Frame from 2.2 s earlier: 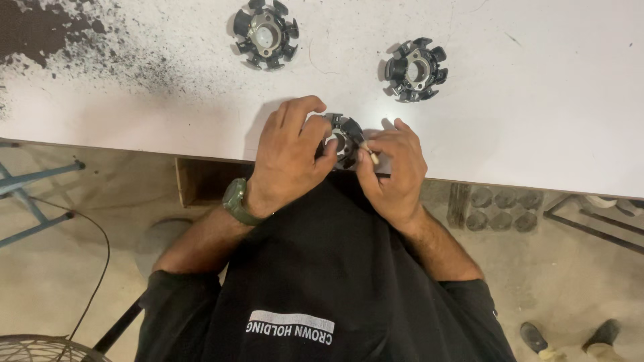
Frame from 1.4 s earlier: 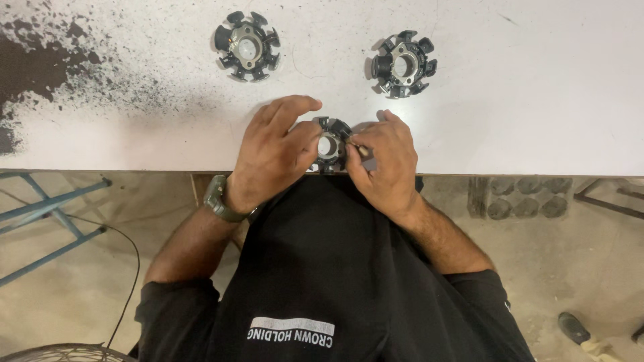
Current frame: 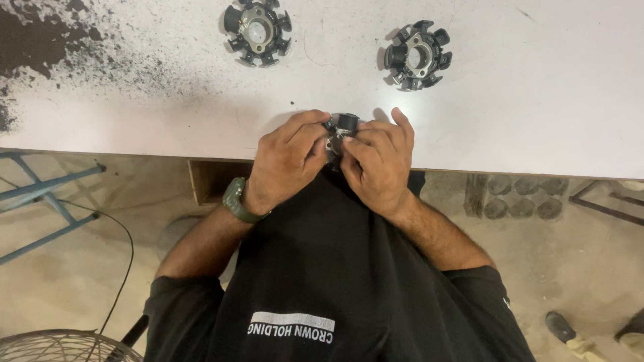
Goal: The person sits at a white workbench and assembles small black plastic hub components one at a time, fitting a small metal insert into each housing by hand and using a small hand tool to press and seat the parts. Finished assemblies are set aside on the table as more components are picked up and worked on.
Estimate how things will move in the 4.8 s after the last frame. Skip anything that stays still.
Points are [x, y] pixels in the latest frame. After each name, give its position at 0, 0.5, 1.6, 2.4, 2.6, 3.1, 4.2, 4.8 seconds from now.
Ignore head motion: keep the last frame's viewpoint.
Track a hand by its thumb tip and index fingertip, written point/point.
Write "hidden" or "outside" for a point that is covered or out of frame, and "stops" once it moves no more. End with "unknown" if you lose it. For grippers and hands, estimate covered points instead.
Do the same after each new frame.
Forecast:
black stator hub with metal centre: [338, 141] [534, 100] [579, 91] stops
black stator hub with metal centre: [418, 55] [418, 55] [394, 122] [393, 123] [394, 122] [396, 122] [398, 125] [400, 131]
small blade tool with cream taped handle: [458, 132] [544, 106] [428, 136] [419, 146] [419, 142] [427, 144] [429, 135] [418, 151]
left hand: [320, 142]/[321, 133] [384, 107]/[389, 26] [399, 133]/[396, 111] [395, 126]/[397, 116] [393, 134]/[393, 127] [395, 124]/[394, 117] [398, 109]/[403, 97] [384, 118]/[389, 107]
right hand: [344, 144]/[344, 143] [534, 102]/[553, 98] [419, 132]/[431, 125] [411, 139]/[421, 131] [412, 138]/[422, 131] [415, 139]/[426, 132] [421, 128]/[433, 123] [405, 140]/[417, 136]

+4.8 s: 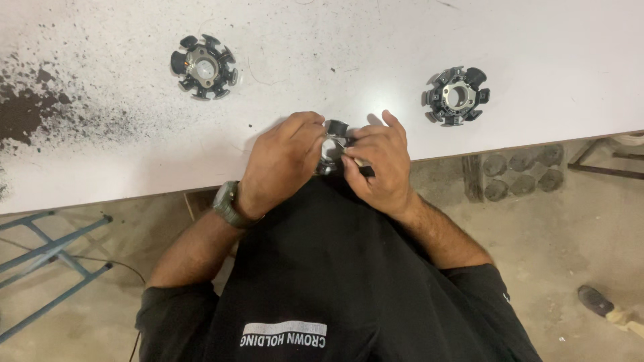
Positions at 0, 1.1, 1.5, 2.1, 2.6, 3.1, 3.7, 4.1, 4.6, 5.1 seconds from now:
black stator hub with metal centre: [333, 148] [342, 132] [396, 50] stops
black stator hub with metal centre: [203, 67] [203, 67] [250, 98] [306, 137] [309, 145] [307, 141] [309, 142] [309, 140] [307, 139] [303, 140]
small blade tool with cream taped handle: [357, 161] [374, 132] [382, 138] [340, 142] [345, 148] [336, 155] [337, 154] [336, 155] [341, 144] [337, 143]
left hand: [322, 139]/[322, 129] [294, 123]/[282, 107] [277, 123]/[235, 39] [312, 145]/[302, 140] [311, 164]/[310, 151] [310, 144]/[306, 134] [309, 144]/[303, 141] [310, 141]/[305, 136] [308, 139]/[298, 123] [291, 137]/[293, 129]
right hand: [346, 153]/[352, 149] [366, 127]/[367, 122] [376, 137]/[385, 133] [331, 138]/[334, 133] [335, 143]/[339, 136] [331, 151]/[331, 143] [328, 150]/[330, 144] [328, 148]/[326, 144] [333, 138]/[337, 132] [329, 140]/[333, 132]

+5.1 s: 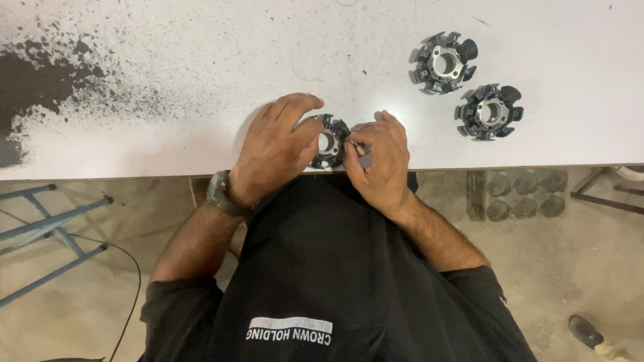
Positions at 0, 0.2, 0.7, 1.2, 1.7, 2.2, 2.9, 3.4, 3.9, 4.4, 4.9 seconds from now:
black stator hub with metal centre: [325, 142] [331, 146] [334, 148] [335, 147] [333, 148] [395, 124] [457, 87] [451, 90] stops
black stator hub with metal centre: hidden hidden hidden hidden hidden hidden [101, 58] [287, 122] [337, 134] stops
black stator hub with metal centre: hidden hidden hidden hidden hidden hidden [110, 69] [197, 91] stops
black stator hub with metal centre: hidden hidden hidden hidden hidden hidden [127, 78] [207, 96] stops
small blade tool with cream taped handle: [357, 148] [355, 146] [352, 159] [353, 161] [351, 163] [421, 128] [480, 83] [441, 132] [373, 150] [361, 152] [364, 153]
left hand: [313, 137]/[317, 130] [324, 144]/[328, 135] [320, 143]/[318, 134] [324, 141]/[321, 133] [317, 147]/[315, 140] [158, 47]/[121, 27] [164, 86]/[52, 19] [322, 145]/[277, 62] [340, 141]/[339, 128] [336, 141]/[334, 133] [338, 138]/[332, 132]
right hand: [349, 144]/[355, 137] [349, 144]/[354, 136] [343, 153]/[346, 148] [345, 156]/[348, 151] [342, 157]/[344, 151] [408, 122]/[414, 115] [478, 89]/[486, 85] [434, 133]/[451, 129] [367, 150]/[376, 140] [355, 148]/[358, 138] [356, 149]/[361, 141]

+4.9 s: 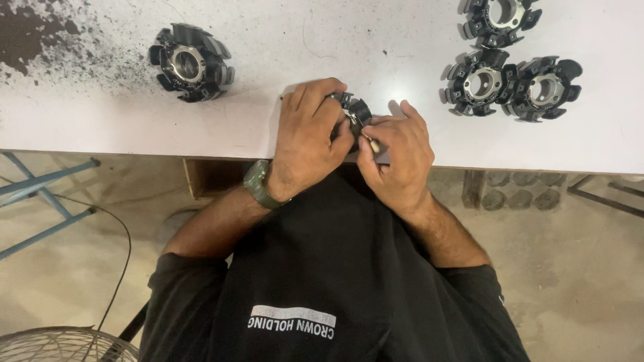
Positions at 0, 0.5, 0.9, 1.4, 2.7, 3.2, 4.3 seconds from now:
black stator hub with metal centre: [343, 121] [342, 121] [342, 121] [340, 126] [380, 87] [418, 55] [418, 55]
black stator hub with metal centre: [187, 63] [187, 63] [187, 63] [187, 63] [187, 63] [306, 134] [322, 129]
small blade tool with cream taped handle: [372, 144] [371, 139] [377, 133] [375, 132] [405, 99] [422, 121] [353, 147]
left hand: [344, 124]/[339, 118] [344, 121]/[337, 113] [337, 115]/[332, 102] [331, 124]/[333, 118] [281, 103]/[250, 69] [313, 149]/[343, 80] [321, 130]/[319, 123]
right hand: [363, 137]/[370, 130] [365, 134]/[370, 128] [367, 125]/[375, 120] [364, 126]/[370, 119] [395, 91]/[401, 87] [416, 125]/[432, 123] [345, 137]/[347, 132]

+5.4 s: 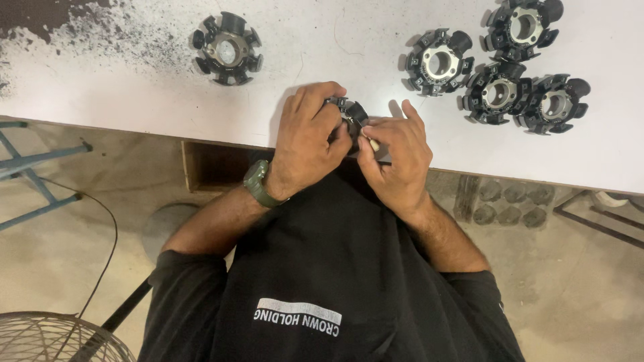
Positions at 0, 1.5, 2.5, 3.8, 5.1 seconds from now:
black stator hub with metal centre: [341, 125] [339, 124] [345, 127] [450, 72] [450, 72]
black stator hub with metal centre: [226, 48] [226, 48] [226, 48] [334, 113] [344, 125]
small blade tool with cream taped handle: [371, 142] [374, 136] [363, 145] [423, 105] [365, 140]
left hand: [342, 127]/[338, 122] [327, 116]/[330, 110] [324, 127]/[326, 120] [345, 135]/[326, 96] [344, 132]/[342, 122]
right hand: [362, 137]/[367, 131] [363, 129]/[369, 124] [352, 134]/[357, 130] [416, 102]/[428, 97] [357, 135]/[363, 127]

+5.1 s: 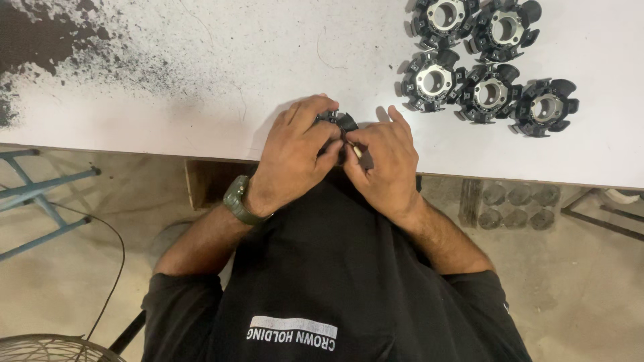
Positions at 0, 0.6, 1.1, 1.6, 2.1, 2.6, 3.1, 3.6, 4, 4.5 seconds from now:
black stator hub with metal centre: [544, 108] [544, 108] [544, 108] [544, 108] [544, 108] [544, 108] [544, 108] [546, 105] [502, 90] [577, 71]
black stator hub with metal centre: [489, 93] [489, 93] [489, 93] [489, 93] [489, 93] [489, 93] [489, 93] [489, 93] [489, 93] [532, 66]
black stator hub with metal centre: [432, 80] [432, 80] [432, 80] [432, 80] [432, 80] [432, 80] [432, 80] [432, 80] [418, 83] [453, 19]
black stator hub with metal centre: [333, 137] [332, 137] [335, 137] [333, 138] [340, 142] [338, 147] [338, 138] [433, 68] [418, 71] [458, 6]
small blade tool with cream taped handle: [355, 150] [357, 152] [370, 150] [367, 142] [365, 151] [361, 161] [358, 155] [431, 141] stops
left hand: [335, 143]/[332, 134] [329, 138]/[325, 134] [328, 138]/[320, 125] [328, 133]/[329, 116] [333, 141]/[335, 128] [323, 146]/[322, 140] [331, 149]/[327, 126] [429, 123]/[451, 52] [419, 109]/[447, 46] [452, 52]/outside
right hand: [348, 146]/[352, 138] [350, 148]/[354, 141] [361, 143]/[368, 137] [358, 138]/[362, 132] [355, 145]/[359, 138] [349, 154]/[354, 150] [351, 145]/[353, 140] [495, 115]/[538, 99] [454, 118]/[492, 100] [482, 78]/[534, 60]

